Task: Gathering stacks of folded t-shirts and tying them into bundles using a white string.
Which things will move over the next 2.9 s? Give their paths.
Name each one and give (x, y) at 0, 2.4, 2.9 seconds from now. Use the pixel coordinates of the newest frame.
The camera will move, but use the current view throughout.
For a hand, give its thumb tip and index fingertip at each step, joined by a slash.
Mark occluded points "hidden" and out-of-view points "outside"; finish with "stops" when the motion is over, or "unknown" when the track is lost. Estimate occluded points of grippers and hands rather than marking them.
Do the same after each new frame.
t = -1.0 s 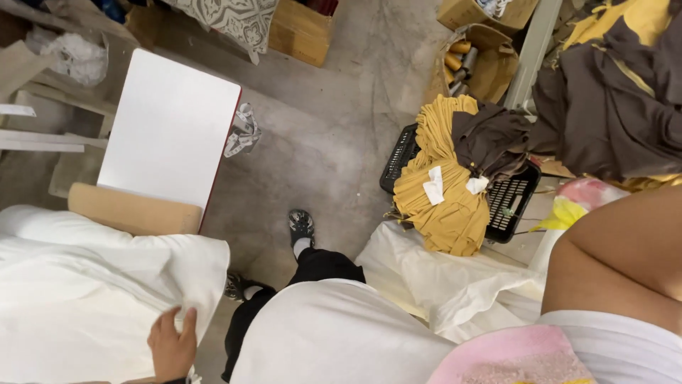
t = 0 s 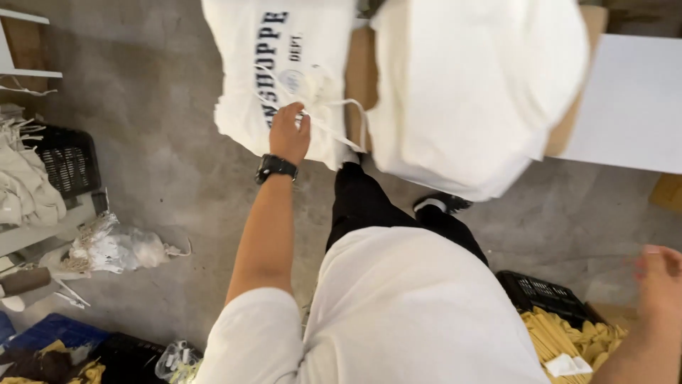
white fabric string: (318, 107) (330, 198) (380, 224)
left hand: (305, 116)/(303, 106) outside (287, 96)/(278, 69)
right hand: (651, 247)/(652, 248) (477, 345)/(476, 337) (451, 331)/(454, 332)

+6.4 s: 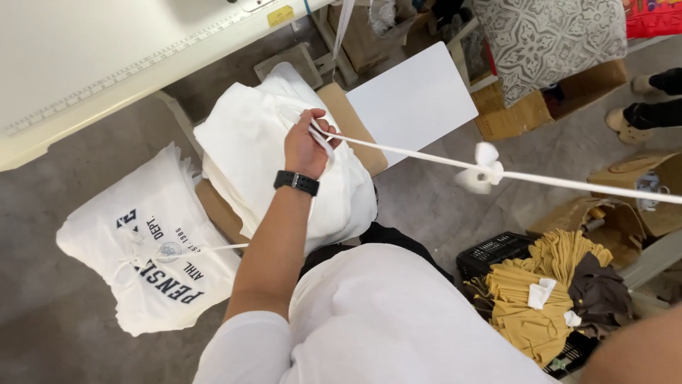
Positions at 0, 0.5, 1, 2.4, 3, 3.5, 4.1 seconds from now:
white fabric string: (368, 144) (319, 159) (356, 149) (244, 272) (389, 145) (417, 148) (403, 154)
left hand: (308, 113)/(324, 114) (329, 143)/(335, 158) (350, 144)/(360, 142) (318, 193)/(327, 190) (386, 148)/(392, 134) (418, 159)/(413, 153) (396, 150)/(390, 141)

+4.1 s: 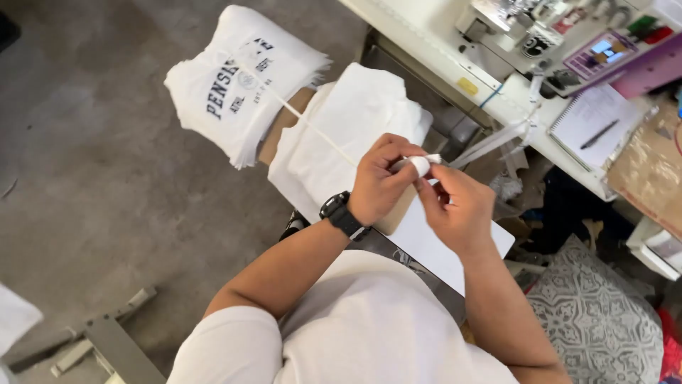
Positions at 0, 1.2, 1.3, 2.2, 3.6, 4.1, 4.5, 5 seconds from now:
white fabric string: (418, 165) (392, 140) (384, 128) (404, 118) (432, 198) (441, 238) (429, 216) (393, 183)
left hand: (417, 162)/(422, 153) (404, 120)/(380, 144) (396, 89)/(368, 114) (409, 101)/(392, 99) (428, 196)/(434, 191) (382, 186)/(387, 187) (335, 89)/(321, 84) (296, 119)/(278, 120)
right hand: (422, 176)/(425, 174) (405, 150)/(406, 150) (400, 143)/(394, 150) (416, 136)/(413, 130) (422, 212)/(414, 211) (563, 351)/(549, 329) unknown

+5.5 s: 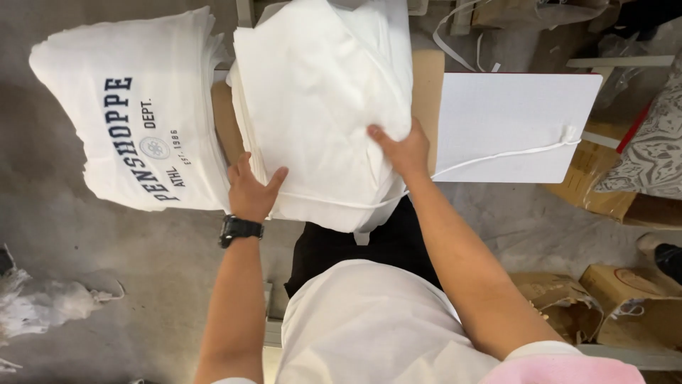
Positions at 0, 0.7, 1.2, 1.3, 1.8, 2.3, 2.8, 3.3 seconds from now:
white fabric string: (403, 195) (403, 195) (403, 195) (403, 195) (403, 195) (406, 182) (405, 215) (268, 223)
stack of plain white shirts: (323, 115) (326, 116) (319, 110) (317, 107) (320, 106) (312, 108) (319, 94) (491, 158)
left hand: (287, 171)/(250, 156) (290, 163)/(263, 160) (291, 166)/(264, 163) (293, 166)/(263, 163) (296, 163)/(263, 157) (303, 210)/(279, 224) (366, 277)/(359, 282) (241, 185)/(233, 179)
right hand: (368, 130)/(405, 112) (370, 119)/(396, 107) (366, 109)/(396, 110) (367, 105)/(396, 105) (369, 96)/(399, 96) (355, 127)/(381, 93) (344, 154)/(352, 96) (634, 271)/outside

